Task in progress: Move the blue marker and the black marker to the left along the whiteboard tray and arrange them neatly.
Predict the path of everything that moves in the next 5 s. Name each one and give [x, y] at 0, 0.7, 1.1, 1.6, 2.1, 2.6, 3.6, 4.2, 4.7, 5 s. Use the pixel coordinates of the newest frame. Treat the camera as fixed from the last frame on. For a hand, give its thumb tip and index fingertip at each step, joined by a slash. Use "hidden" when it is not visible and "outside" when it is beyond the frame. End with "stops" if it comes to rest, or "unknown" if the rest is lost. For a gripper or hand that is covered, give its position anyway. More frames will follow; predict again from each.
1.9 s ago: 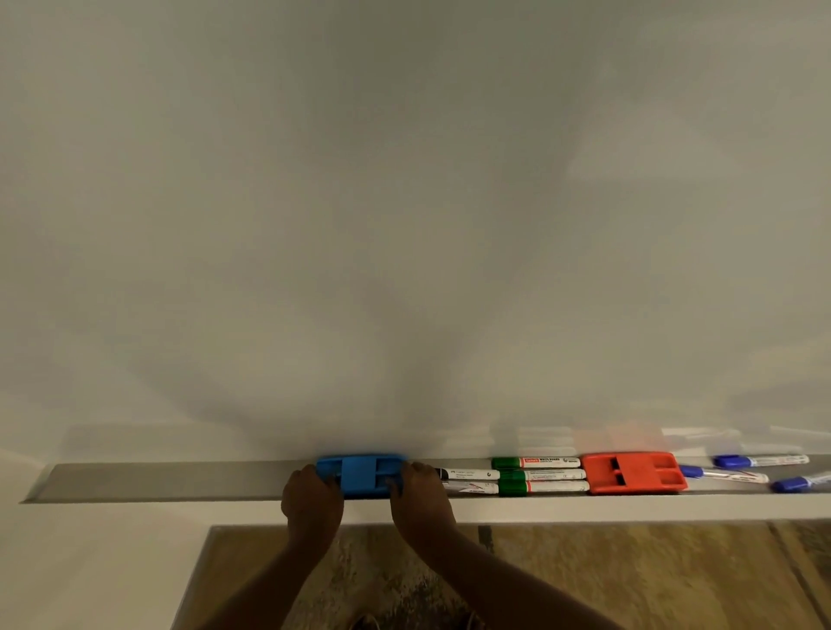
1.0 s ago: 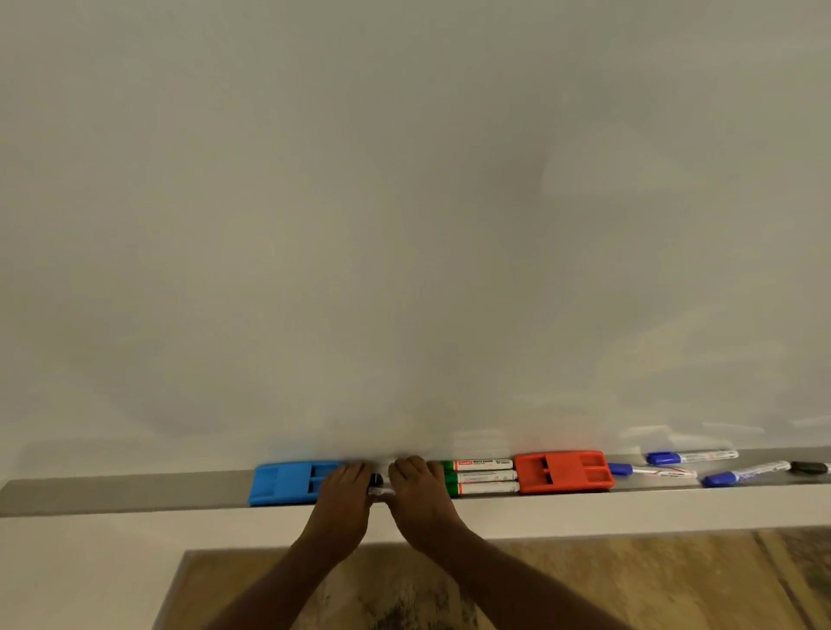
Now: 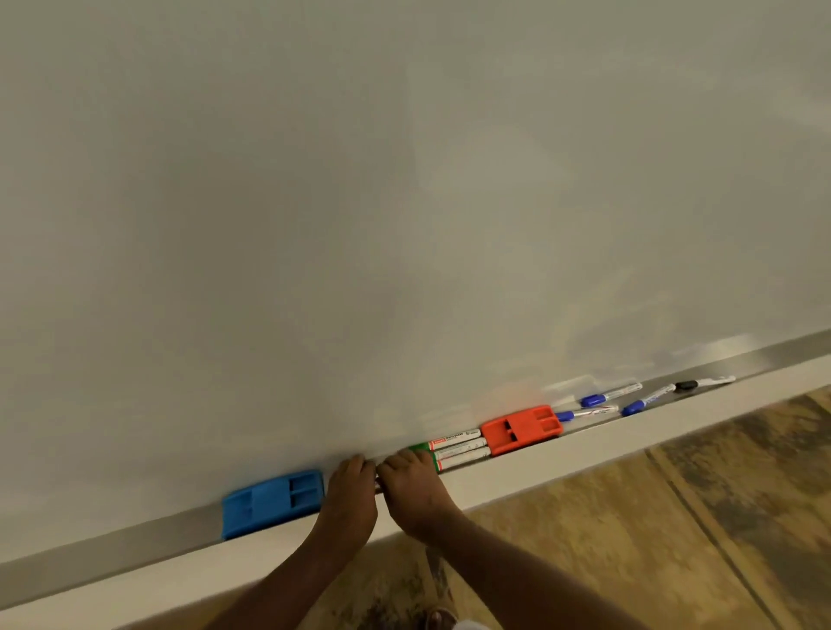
blue-capped marker: [610, 395] [610, 395] [610, 395] [610, 398] [610, 400] [591, 400] [578, 407] stops
blue-capped marker: [648, 399] [648, 399] [648, 399] [648, 399] [648, 399] [648, 399] [648, 399] [657, 403] [668, 396] [667, 395]
left hand: [365, 513]/[374, 490] [476, 456]/[478, 460] [563, 417]/[560, 419] [606, 407]/[591, 395] [610, 407]/[594, 398] [583, 417]/[575, 405] [574, 425]/[574, 409] [643, 411]/[635, 403] [655, 410]/[641, 407] [663, 409]/[647, 401]
right hand: [387, 493]/[383, 488] [533, 449]/[529, 453] [618, 424]/[614, 420] [647, 389]/[644, 384] [636, 391]/[638, 393] [628, 405]/[626, 403] [601, 410]/[600, 402] [661, 388]/[661, 384] [668, 391]/[667, 387] [659, 394]/[660, 388]

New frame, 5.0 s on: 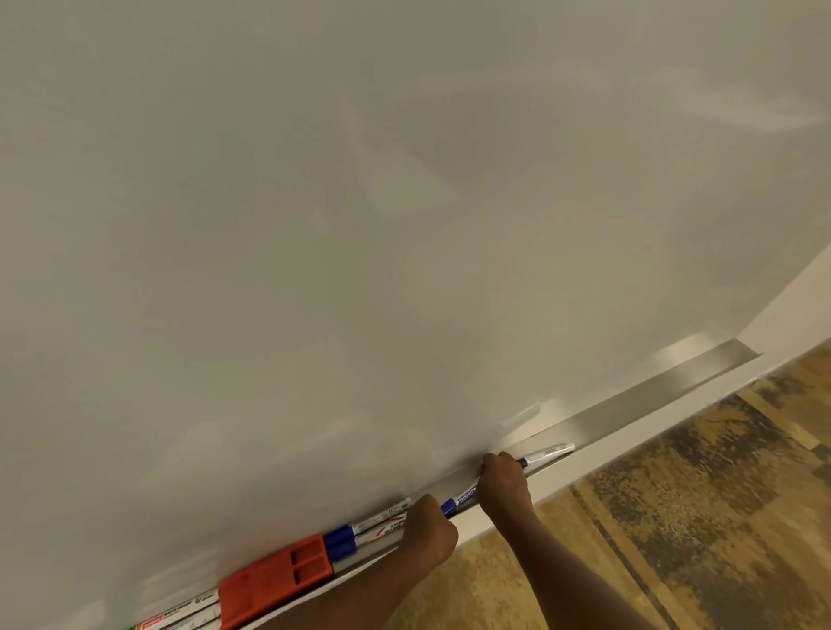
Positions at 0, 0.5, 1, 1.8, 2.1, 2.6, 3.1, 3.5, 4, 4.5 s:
blue-capped marker: [467, 494] [450, 507] [390, 540] [371, 551] [376, 547] [371, 552] stops
black-capped marker: [543, 455] [543, 455] [543, 455] [543, 455] [543, 455] [543, 455] [532, 462] [534, 461] [531, 466] [440, 501]
left hand: [448, 523]/[438, 509] [421, 521]/[412, 500] [358, 548]/[353, 537] [345, 569]/[349, 562] [350, 572]/[358, 559] [415, 538]/[413, 519] [481, 489]/[476, 471] [520, 494]/[501, 464] [520, 494]/[507, 478] [395, 529]/[395, 523]
right hand: [473, 484]/[477, 473] [469, 480]/[473, 481] [420, 508]/[429, 503] [398, 519]/[406, 520] [400, 523]/[404, 521] [453, 499]/[453, 499] [543, 459]/[550, 455] [561, 451]/[563, 447] [569, 467]/[561, 463] [475, 499]/[469, 477]

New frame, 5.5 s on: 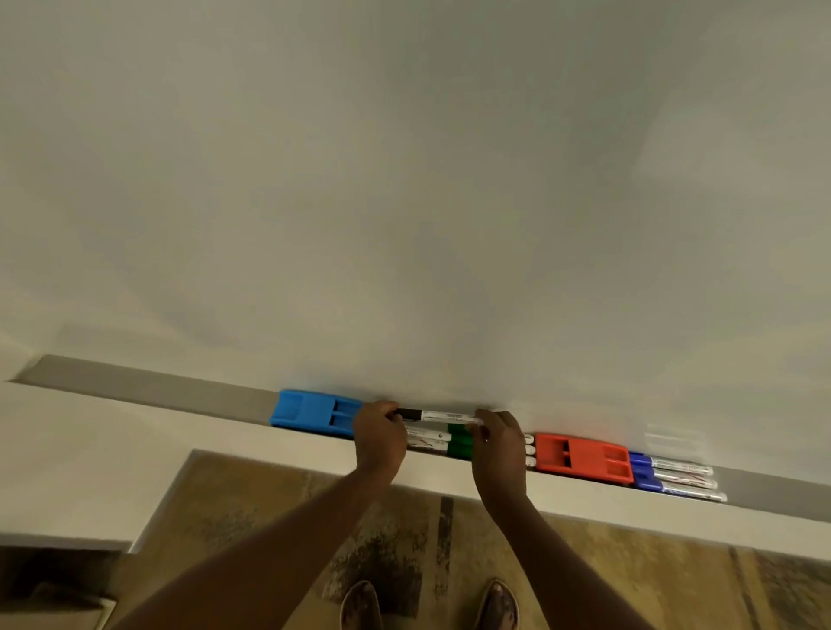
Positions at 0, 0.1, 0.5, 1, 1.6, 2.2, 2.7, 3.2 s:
black-capped marker: [438, 417] [429, 414] [416, 415] [412, 416] stops
left hand: [395, 416]/[397, 407] [383, 415]/[392, 410] [384, 418]/[383, 413] [381, 421]/[378, 415] [379, 422]/[375, 417] [289, 400]/[275, 409] [303, 409]/[283, 412] [328, 423]/[316, 422]
right hand: [478, 425]/[474, 412] [465, 425]/[460, 415] [448, 426]/[448, 414] [445, 433]/[439, 422] [435, 441]/[433, 432] [426, 464]/[419, 449] [430, 464]/[426, 448] [486, 468]/[480, 470]

